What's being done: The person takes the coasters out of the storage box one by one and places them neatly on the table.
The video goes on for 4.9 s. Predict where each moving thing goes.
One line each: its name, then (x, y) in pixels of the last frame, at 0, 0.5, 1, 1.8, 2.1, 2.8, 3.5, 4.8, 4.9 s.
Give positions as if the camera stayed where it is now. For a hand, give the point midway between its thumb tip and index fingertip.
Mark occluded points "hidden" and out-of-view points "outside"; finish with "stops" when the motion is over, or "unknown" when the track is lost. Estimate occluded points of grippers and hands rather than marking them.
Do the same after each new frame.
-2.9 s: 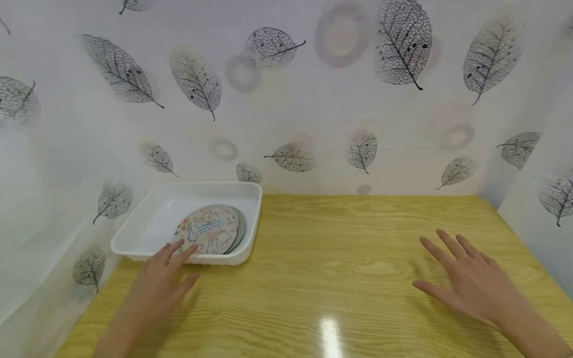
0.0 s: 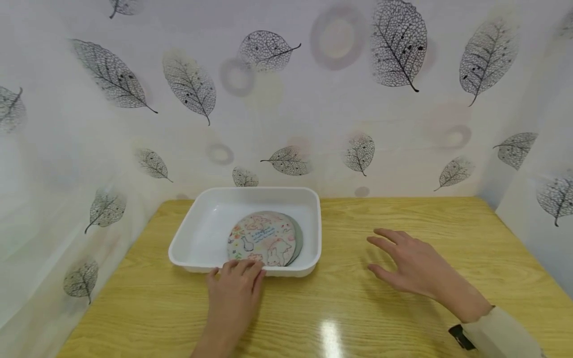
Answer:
left hand: (263, 269) (268, 266) (247, 264) (237, 268) (234, 267) (226, 267) stops
right hand: (370, 254) (364, 252) (351, 239) (317, 227) (309, 224) (290, 223) (281, 224) (277, 222) (276, 222)

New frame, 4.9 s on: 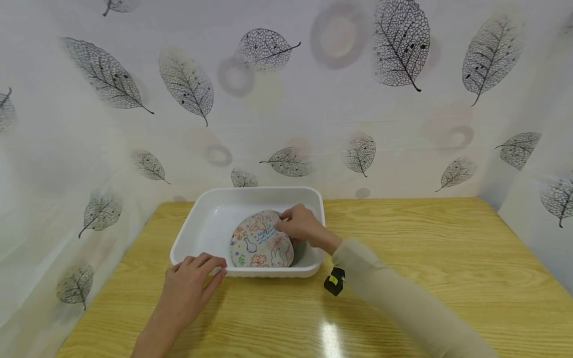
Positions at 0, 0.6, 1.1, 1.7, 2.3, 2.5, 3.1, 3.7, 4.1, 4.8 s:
round coaster with colorful doodles: (261, 240) (261, 240) (259, 238) (259, 238) (259, 234) (261, 233) (269, 226) (275, 220) (283, 216) (297, 213)
right hand: (276, 225) (279, 227) (279, 223) (281, 223) (281, 221) (283, 219) (291, 212) (300, 208) (308, 205) (323, 204)

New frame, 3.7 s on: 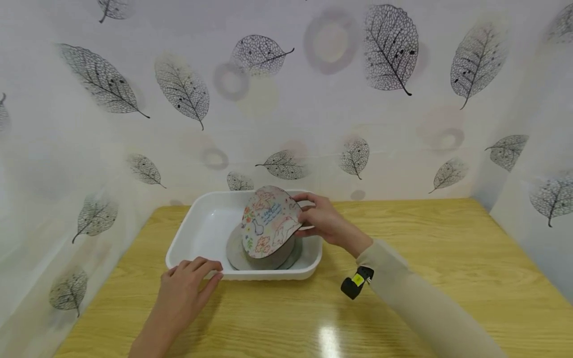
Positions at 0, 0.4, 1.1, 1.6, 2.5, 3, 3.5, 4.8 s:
round coaster with colorful doodles: (270, 222) (278, 218) (292, 215) (304, 213) (328, 209) (339, 208) (353, 206) (386, 208)
right hand: (295, 210) (303, 207) (318, 206) (332, 205) (357, 205) (368, 204) (384, 204) (416, 209)

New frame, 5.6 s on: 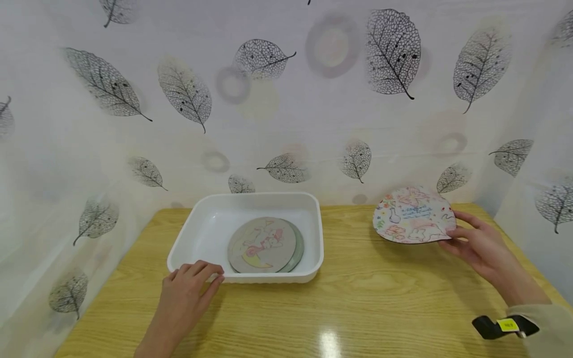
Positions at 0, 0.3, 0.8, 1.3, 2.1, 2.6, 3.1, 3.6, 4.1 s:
round coaster with colorful doodles: (414, 215) (419, 217) (425, 218) (431, 217) (438, 218) (440, 221) (442, 224) (443, 227) (443, 229)
right hand: (447, 220) (453, 222) (459, 223) (465, 223) (471, 224) unknown

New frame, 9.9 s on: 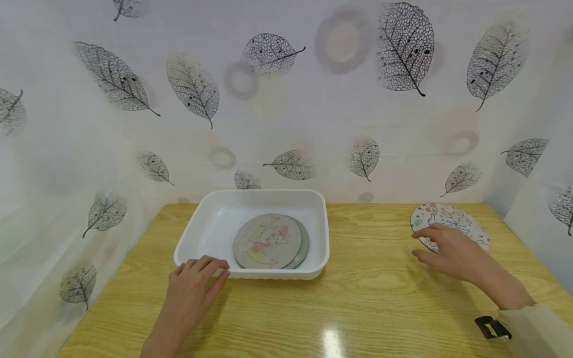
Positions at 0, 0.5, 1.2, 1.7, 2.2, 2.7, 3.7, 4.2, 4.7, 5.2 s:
right hand: (412, 247) (403, 246) (395, 244) (385, 242) (372, 241) (357, 240) (327, 236) (315, 237) (304, 239) (294, 240)

